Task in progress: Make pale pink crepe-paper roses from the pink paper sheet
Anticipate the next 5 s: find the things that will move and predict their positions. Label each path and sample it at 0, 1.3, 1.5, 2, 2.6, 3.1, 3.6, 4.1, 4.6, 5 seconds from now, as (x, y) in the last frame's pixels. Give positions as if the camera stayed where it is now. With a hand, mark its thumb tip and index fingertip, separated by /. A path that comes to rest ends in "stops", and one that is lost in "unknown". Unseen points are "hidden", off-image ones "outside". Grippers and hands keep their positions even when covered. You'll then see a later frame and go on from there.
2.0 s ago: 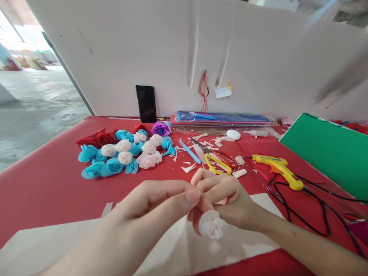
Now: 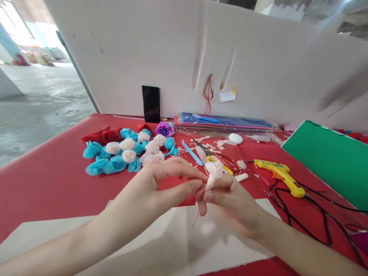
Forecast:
pale pink paper rose on wire stem: (214, 172) (206, 181) (205, 187) (204, 185) (203, 182) (203, 181) (201, 179) (206, 183) (207, 186) (205, 181)
left hand: (200, 181)/(207, 199) (211, 185)/(202, 221) (214, 196)/(205, 227) (217, 196)/(206, 226) (210, 187)/(195, 228) (211, 189)/(191, 227) (207, 184)/(203, 221) (211, 192)/(206, 229) (211, 194)/(209, 232) (208, 189)/(212, 217)
right hand: (198, 197)/(198, 203) (198, 200)/(199, 226) (201, 211)/(202, 234) (210, 214)/(197, 241) (192, 202)/(186, 231) (201, 197)/(184, 242) (189, 195)/(181, 224) (198, 197)/(187, 244) (198, 205)/(198, 265) (195, 199)/(183, 224)

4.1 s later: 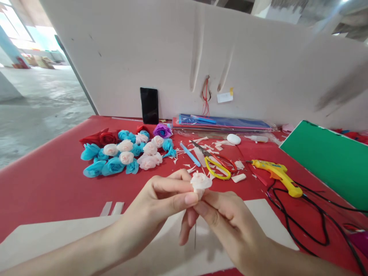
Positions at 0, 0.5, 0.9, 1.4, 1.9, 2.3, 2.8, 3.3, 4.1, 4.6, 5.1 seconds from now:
pale pink paper rose on wire stem: (201, 184) (201, 187) (200, 182) (213, 214) (208, 184) (202, 195) (198, 202) (203, 200) (205, 211) (205, 206) (206, 210)
left hand: (204, 193)/(200, 229) (205, 194)/(202, 232) (203, 190)/(206, 217) (202, 202)/(220, 223) (209, 196)/(206, 194) (190, 182)/(204, 182) (195, 187)/(193, 206) (166, 187)/(200, 207) (173, 193)/(214, 208) (173, 191)/(196, 213) unknown
right hand: (193, 198)/(182, 245) (191, 206)/(192, 265) (190, 199)/(178, 225) (206, 217)/(183, 223) (196, 202)/(173, 233) (193, 211)/(181, 265) (196, 222)/(187, 252) (199, 217)/(190, 244) (197, 219)/(194, 252) (198, 221)/(194, 251) (216, 209)/(203, 230)

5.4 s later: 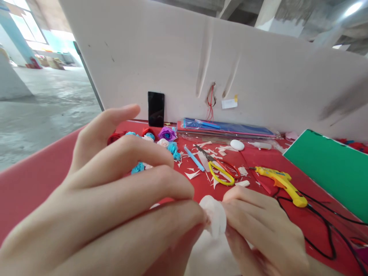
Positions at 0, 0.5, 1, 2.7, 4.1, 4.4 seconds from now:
pale pink paper rose on wire stem: (214, 216) (214, 216) (211, 215) (212, 210) (211, 204) (211, 208)
left hand: (185, 193)/(203, 230) (180, 202)/(186, 238) (180, 204)/(182, 234) unknown
right hand: (228, 213)/(218, 232) (229, 207)/(215, 220) (232, 210)/(217, 223) (230, 208)/(214, 217) (216, 220)/(230, 256) (227, 230)/(235, 256)

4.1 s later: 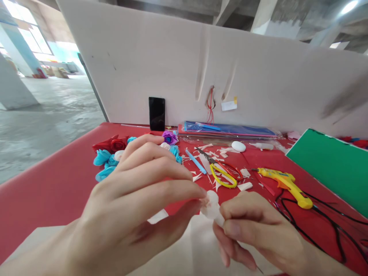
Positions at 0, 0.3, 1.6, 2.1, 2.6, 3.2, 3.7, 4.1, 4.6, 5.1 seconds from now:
pale pink paper rose on wire stem: (212, 208) (212, 212) (215, 228) (214, 230) (213, 221) (237, 231) (220, 182) (210, 188) (211, 202) (218, 171)
left hand: (189, 188)/(202, 204) (197, 190)/(203, 213) (180, 200)/(200, 224) (179, 202)/(196, 232) unknown
right hand: (218, 224)/(233, 260) (228, 233)/(237, 260) (235, 243)/(261, 261) (230, 247)/(254, 256) (229, 234)/(243, 262) (215, 215)/(203, 223) (210, 195)/(201, 230) (209, 203)/(215, 241) (208, 210)/(194, 223) (208, 180)/(203, 205)

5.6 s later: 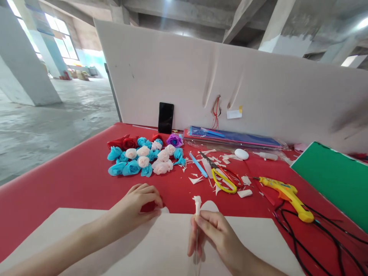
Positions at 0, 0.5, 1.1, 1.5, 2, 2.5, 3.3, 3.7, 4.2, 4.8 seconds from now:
pale pink paper rose on wire stem: (198, 205) (196, 208) (196, 208) (195, 209) (201, 205) (210, 258) (213, 220) (210, 219) (204, 217) (199, 201)
pale pink crepe-paper petal: (164, 211) (164, 211) (162, 208) (157, 193) (157, 206) (184, 203) (212, 205) (210, 203) (207, 204) (210, 201)
left hand: (162, 209)/(163, 203) (160, 208)/(161, 201) (157, 203)/(158, 200) (153, 183)/(149, 188) (156, 193)/(150, 201) (185, 196)/(183, 210) (209, 212)/(229, 228) (217, 221)/(221, 239) (200, 218)/(208, 245) (207, 207)/(211, 235)
right hand: (192, 209)/(195, 236) (190, 214)/(194, 239) (190, 215)/(195, 241) (189, 215)/(195, 242) (193, 213)/(196, 239) (200, 235)/(193, 235) (211, 223)/(192, 226) (209, 218)/(197, 239) (200, 216)/(194, 243) (198, 211)/(201, 239)

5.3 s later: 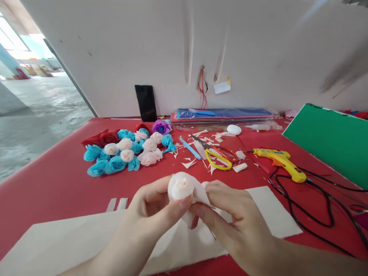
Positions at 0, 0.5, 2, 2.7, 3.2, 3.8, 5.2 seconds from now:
pale pink paper rose on wire stem: (182, 188) (180, 195) (172, 209) (179, 208) (177, 214) (172, 221) (180, 185)
pale pink crepe-paper petal: (197, 193) (194, 206) (181, 246) (185, 227) (186, 231) (185, 240) (192, 203)
left hand: (201, 187)/(203, 202) (201, 208)/(207, 215) (192, 221)/(179, 234) (183, 236)/(179, 218) (180, 219)/(184, 235) (189, 221)/(192, 244) (194, 197)/(188, 174)
right hand: (187, 200)/(194, 231) (184, 222)/(190, 270) (176, 263)/outside (197, 217)/(198, 252) (194, 221)/(201, 263) (186, 228)/(199, 260) (194, 216)/(186, 241)

